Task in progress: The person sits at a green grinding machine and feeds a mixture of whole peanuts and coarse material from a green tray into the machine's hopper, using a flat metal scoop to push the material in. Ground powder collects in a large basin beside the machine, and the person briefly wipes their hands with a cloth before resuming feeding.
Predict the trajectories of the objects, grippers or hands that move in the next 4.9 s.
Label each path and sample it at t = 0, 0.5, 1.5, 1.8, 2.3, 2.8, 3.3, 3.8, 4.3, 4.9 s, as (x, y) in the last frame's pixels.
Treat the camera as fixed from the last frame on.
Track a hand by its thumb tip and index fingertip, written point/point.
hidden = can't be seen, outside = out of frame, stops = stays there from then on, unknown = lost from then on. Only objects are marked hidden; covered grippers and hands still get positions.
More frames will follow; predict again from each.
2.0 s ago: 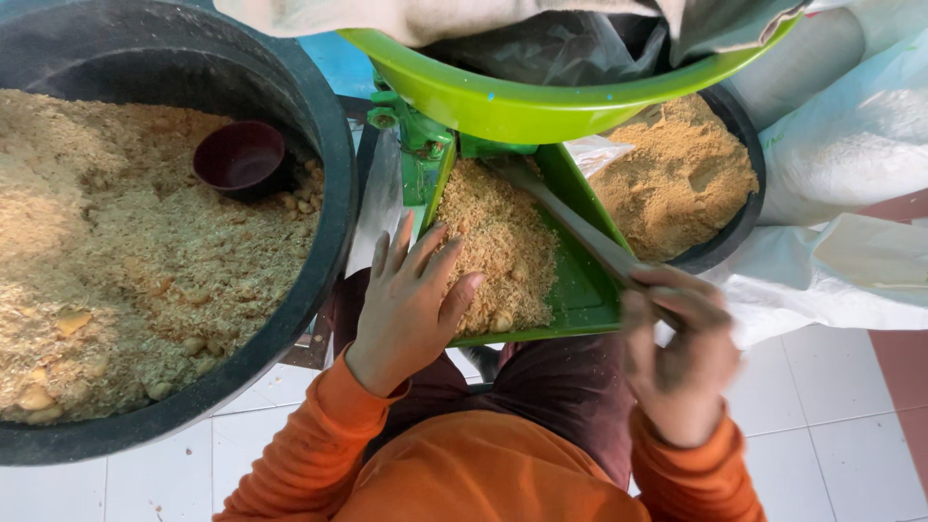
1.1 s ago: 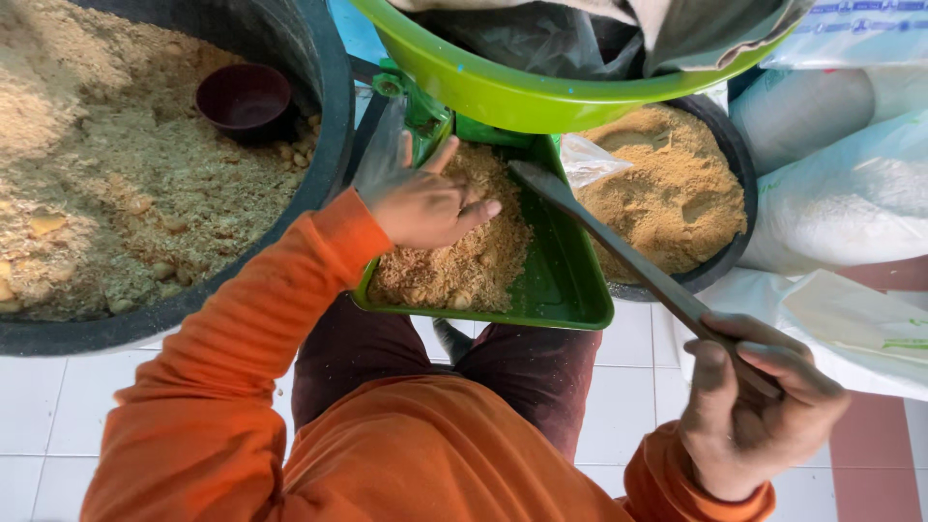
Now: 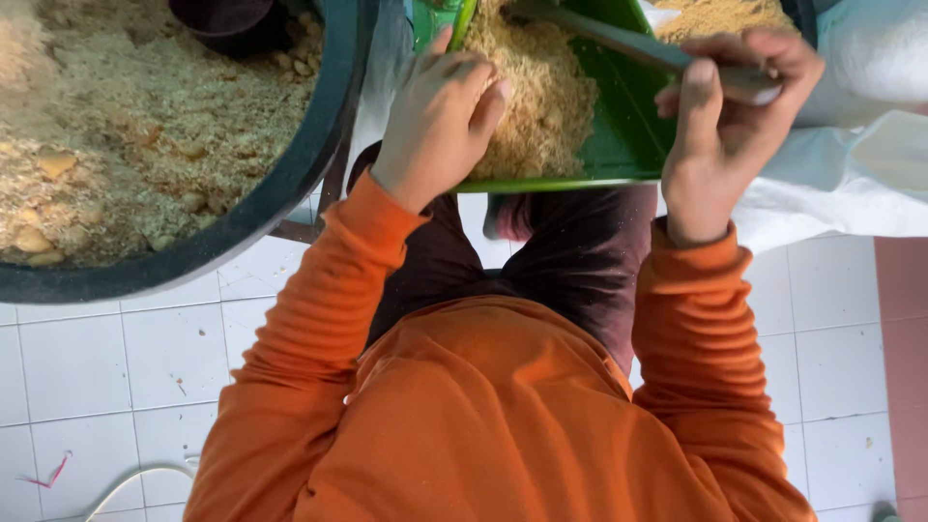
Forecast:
long flat metal scoop: (631, 43) (639, 42) (631, 40) (634, 39) (635, 39) (604, 43) (620, 61) (588, 51) (595, 48) (636, 60)
left hand: (502, 90)/(488, 80) (507, 59)/(485, 62) (503, 58)/(483, 51) (503, 65)/(485, 53) (493, 67)/(486, 54) (490, 71)/(488, 49) (490, 75)/(482, 54) (489, 81)/(481, 57) (494, 87)/(480, 60) (498, 96)/(486, 66)
right hand: (704, 64)/(751, 55) (709, 45)/(744, 40) (698, 41)/(731, 31) (697, 40)/(727, 32) (698, 45)/(726, 38) (629, 73)/(656, 69) (667, 92)/(695, 88) (599, 100)/(628, 92) (625, 92)/(661, 83) (696, 111)/(730, 104)

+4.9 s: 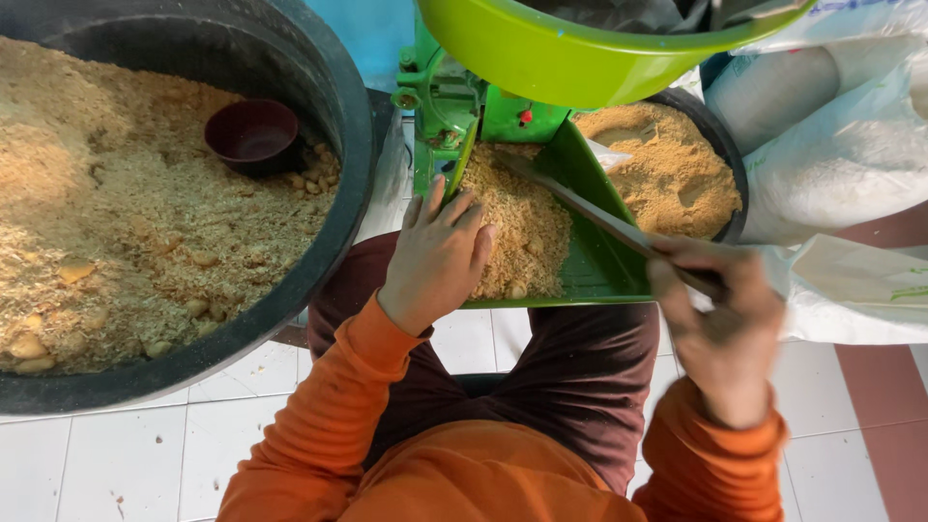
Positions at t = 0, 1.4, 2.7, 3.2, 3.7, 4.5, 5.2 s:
long flat metal scoop: (602, 219) (572, 222) (571, 204) (612, 215) (562, 201) (701, 285) (638, 254)
left hand: (489, 234)/(480, 209) (493, 239)/(478, 217) (492, 233)/(479, 213) (492, 235)/(479, 210) (489, 235)/(476, 210) (468, 204)/(468, 204) (466, 209)/(459, 219)
right hand: (654, 261)/(680, 258) (623, 266)/(659, 267) (595, 257)/(606, 246) (665, 259)/(691, 250) (581, 247)/(597, 235) (784, 332)/(821, 330) (707, 304)/(748, 303)

